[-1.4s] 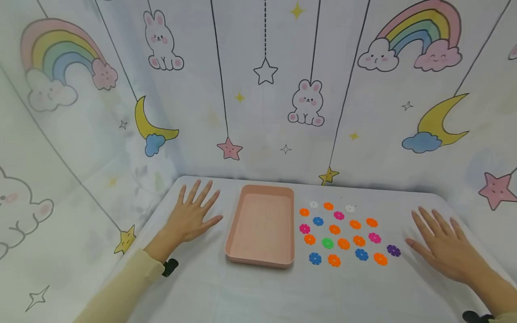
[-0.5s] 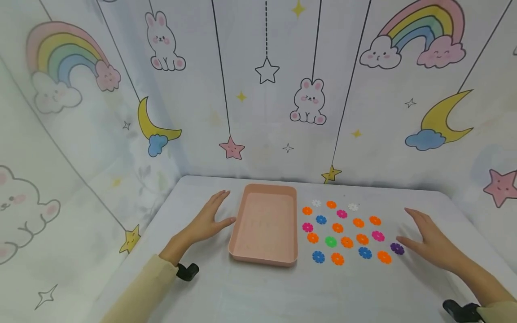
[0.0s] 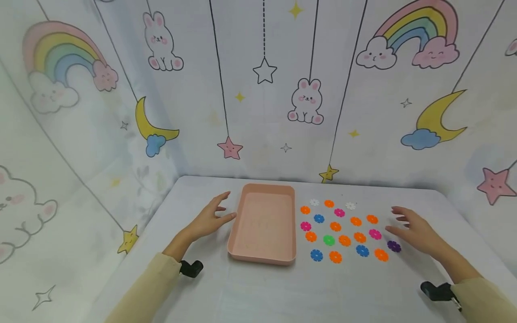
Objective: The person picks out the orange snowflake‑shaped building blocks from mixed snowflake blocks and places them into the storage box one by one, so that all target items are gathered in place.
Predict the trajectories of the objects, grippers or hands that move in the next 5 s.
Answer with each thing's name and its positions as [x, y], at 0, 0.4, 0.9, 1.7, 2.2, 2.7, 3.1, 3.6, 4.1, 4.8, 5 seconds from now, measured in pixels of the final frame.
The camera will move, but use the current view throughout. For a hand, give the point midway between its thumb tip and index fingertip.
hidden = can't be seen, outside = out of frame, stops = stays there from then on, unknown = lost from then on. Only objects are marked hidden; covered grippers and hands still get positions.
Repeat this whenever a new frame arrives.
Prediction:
orange snowflake block: [372, 219] [372, 219] [372, 219] [372, 219] [373, 220] [363, 219] [349, 219] [322, 220] [296, 224] [259, 231] [251, 234]
left hand: [234, 204] [236, 205] [237, 212] [238, 216] stops
right hand: [391, 220] [382, 219] [377, 221] [380, 220] [378, 220] [367, 219] [354, 218] [328, 220] [301, 223] [262, 230] [254, 233]

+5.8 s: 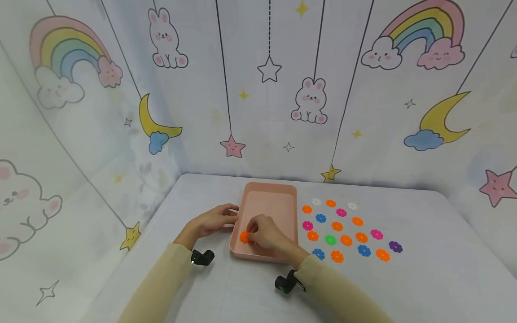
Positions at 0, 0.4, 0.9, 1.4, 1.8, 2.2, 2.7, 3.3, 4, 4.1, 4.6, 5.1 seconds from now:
orange snowflake block: [383, 255] [383, 255] [383, 255] [383, 255] [383, 255] [383, 255] [383, 255] [383, 255] [385, 255] [385, 255] [372, 245] [348, 238]
right hand: [249, 237] [252, 234] [278, 229] [317, 224] [351, 226] [372, 238] [388, 251] [388, 255] [391, 254] [391, 254] [375, 245] [352, 237]

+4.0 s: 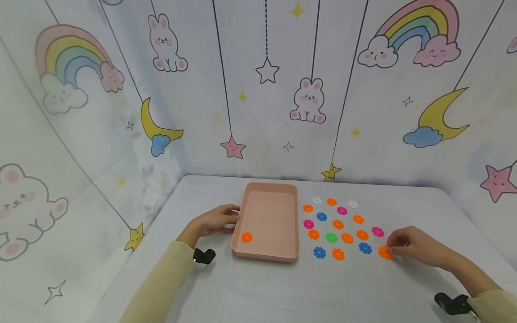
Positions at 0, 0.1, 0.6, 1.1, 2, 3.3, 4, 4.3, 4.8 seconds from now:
orange snowflake block: [385, 252] [385, 252] [372, 242] [347, 235] [309, 229] [268, 234] [260, 239] stops
right hand: [392, 251] [391, 251] [375, 242] [352, 234] [312, 229] [272, 233] [262, 238] stops

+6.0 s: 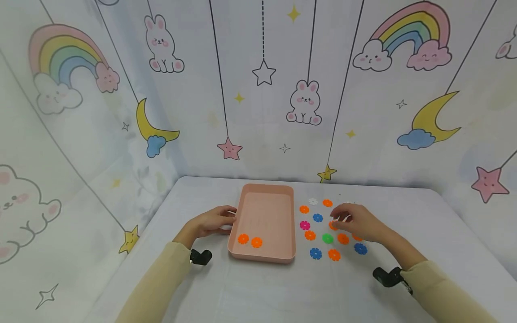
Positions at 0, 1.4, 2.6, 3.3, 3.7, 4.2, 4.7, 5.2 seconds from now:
orange snowflake block: hidden [353, 220] [354, 219] [352, 218] [340, 217] [323, 218] [303, 222] [277, 233]
right hand: [333, 223] [357, 222] [358, 220] [355, 218] [344, 216] [328, 218] [305, 223] [281, 232]

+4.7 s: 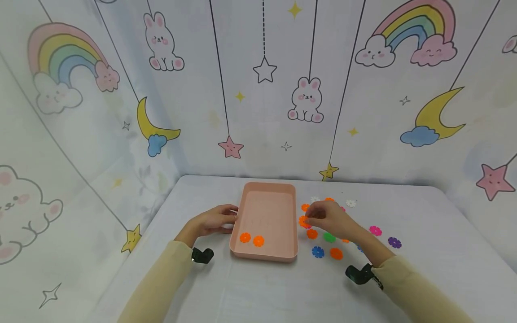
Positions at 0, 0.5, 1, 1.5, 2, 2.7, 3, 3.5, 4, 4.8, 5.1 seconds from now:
orange snowflake block: [305, 221] [279, 232] [274, 240] stops
right hand: [307, 222] [283, 231] [274, 238] [273, 239] [276, 237] [306, 224] [332, 215] [361, 220] [366, 232] stops

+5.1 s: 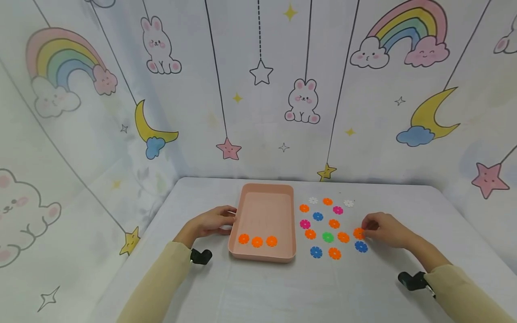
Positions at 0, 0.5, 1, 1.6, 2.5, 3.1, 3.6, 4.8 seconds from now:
orange snowflake block: [359, 233] [355, 229] [334, 221] [301, 220] [267, 226] stops
right hand: [365, 234] [359, 229] [339, 221] [306, 221] [271, 225] [267, 227] [268, 226] [320, 222]

